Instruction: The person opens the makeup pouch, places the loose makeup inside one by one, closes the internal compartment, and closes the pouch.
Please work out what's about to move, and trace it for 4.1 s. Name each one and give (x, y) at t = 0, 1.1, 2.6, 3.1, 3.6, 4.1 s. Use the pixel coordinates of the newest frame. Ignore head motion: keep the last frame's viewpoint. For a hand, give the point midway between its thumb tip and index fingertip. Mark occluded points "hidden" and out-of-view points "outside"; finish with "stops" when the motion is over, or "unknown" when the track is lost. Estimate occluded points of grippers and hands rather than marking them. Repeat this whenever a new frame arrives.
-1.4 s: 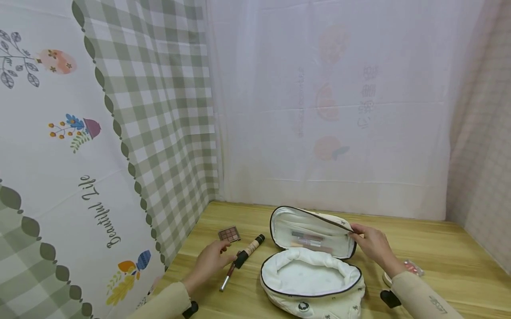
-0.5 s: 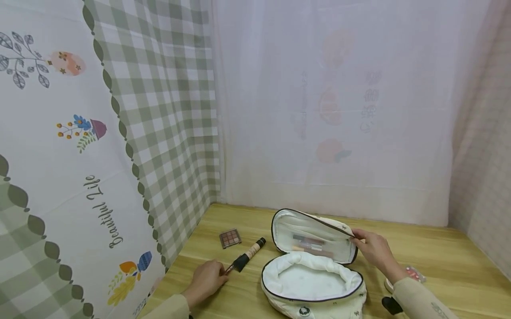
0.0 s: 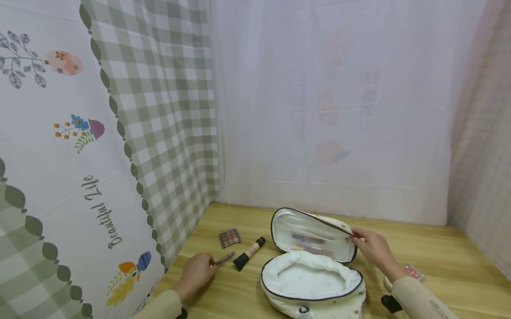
slim brown and silver makeup pen: (221, 261) (250, 233) (308, 229) (316, 230) (317, 233) (313, 236)
left hand: (220, 270) (247, 239) (305, 230) (312, 230) (312, 232) (307, 233)

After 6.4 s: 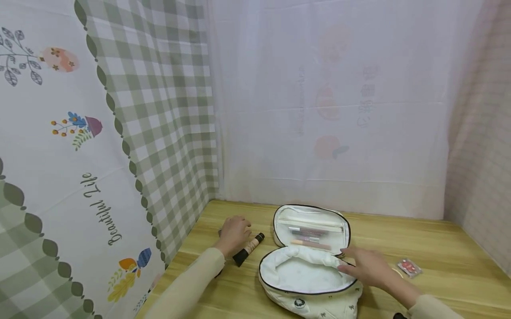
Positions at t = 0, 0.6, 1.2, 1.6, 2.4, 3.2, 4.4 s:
brown nine-pan eyeshadow palette: hidden (231, 233) (229, 234) (229, 233) (230, 234) (228, 227) (267, 231)
left hand: (255, 231) (235, 232) (232, 230) (232, 233) (232, 237) (232, 229) (272, 234)
right hand: (345, 263) (351, 290) (352, 295) stops

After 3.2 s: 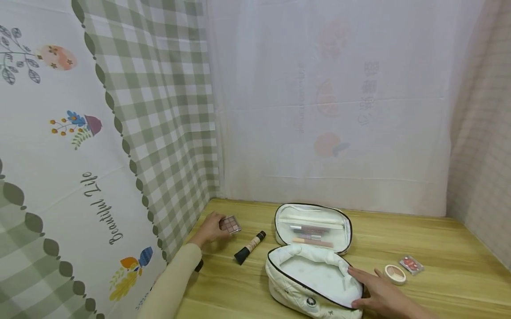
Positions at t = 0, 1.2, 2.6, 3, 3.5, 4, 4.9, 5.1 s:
brown nine-pan eyeshadow palette: (229, 225) (269, 230) (297, 267) (297, 270) stops
left hand: (233, 228) (273, 232) (301, 268) (301, 271) (301, 273) (300, 274) (290, 261) (287, 256)

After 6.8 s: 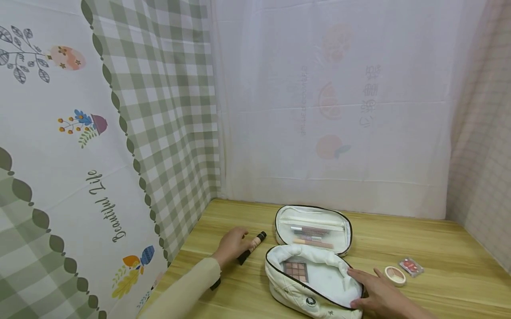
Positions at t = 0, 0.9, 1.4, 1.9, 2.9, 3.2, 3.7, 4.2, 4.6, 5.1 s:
beige and black concealer tube: (252, 247) (251, 246) (251, 244) (248, 241) (258, 229) (270, 229) (295, 240) (309, 264) (307, 280) (306, 287)
left hand: (256, 241) (253, 255) (253, 250) (252, 246) (260, 234) (272, 235) (295, 245) (308, 267) (305, 281) (299, 289)

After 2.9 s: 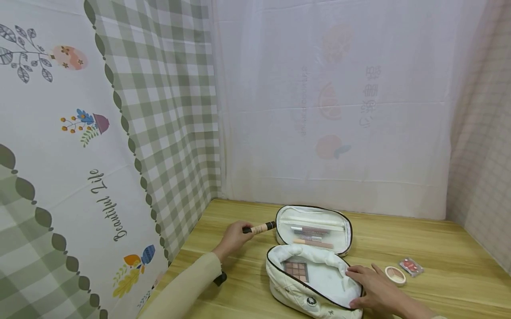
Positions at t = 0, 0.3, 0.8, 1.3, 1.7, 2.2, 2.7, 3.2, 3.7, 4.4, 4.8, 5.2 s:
beige and black concealer tube: (259, 229) (271, 229) (296, 240) (309, 264) (307, 280) (306, 287) (307, 287) (307, 286) (301, 284) stops
left hand: (260, 234) (272, 235) (295, 245) (308, 267) (305, 281) (300, 289) (302, 290) (304, 286) (294, 266) (283, 272) stops

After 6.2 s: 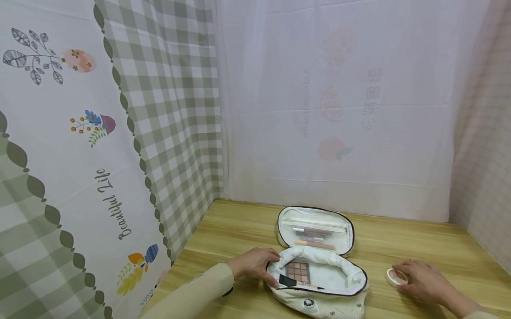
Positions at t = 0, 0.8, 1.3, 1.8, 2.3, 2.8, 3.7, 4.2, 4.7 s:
round cream blush compact: (397, 277) (373, 260) (352, 260) (338, 261) (326, 270) (320, 272) stops
right hand: (403, 281) (378, 265) (357, 263) (342, 265) (330, 274) (325, 276) (323, 277) (328, 263) (347, 258)

